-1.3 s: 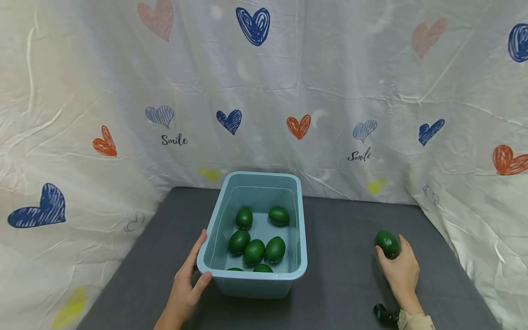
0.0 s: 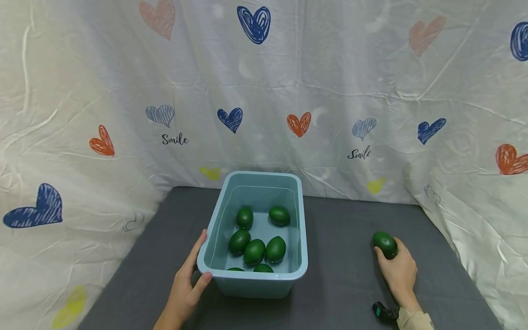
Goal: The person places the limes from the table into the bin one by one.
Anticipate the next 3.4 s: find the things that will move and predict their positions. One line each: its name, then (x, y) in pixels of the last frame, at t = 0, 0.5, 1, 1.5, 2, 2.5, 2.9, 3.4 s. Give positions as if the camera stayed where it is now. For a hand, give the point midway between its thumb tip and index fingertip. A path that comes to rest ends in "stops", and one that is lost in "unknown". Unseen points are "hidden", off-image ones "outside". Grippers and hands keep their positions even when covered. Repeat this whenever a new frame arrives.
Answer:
green lime: (384, 244) (380, 242) (378, 240) (363, 243) (350, 244) (339, 240) (330, 238) (320, 231)
right hand: (366, 239) (361, 239) (359, 237) (344, 241) (332, 241) (321, 238) (312, 235) (302, 229)

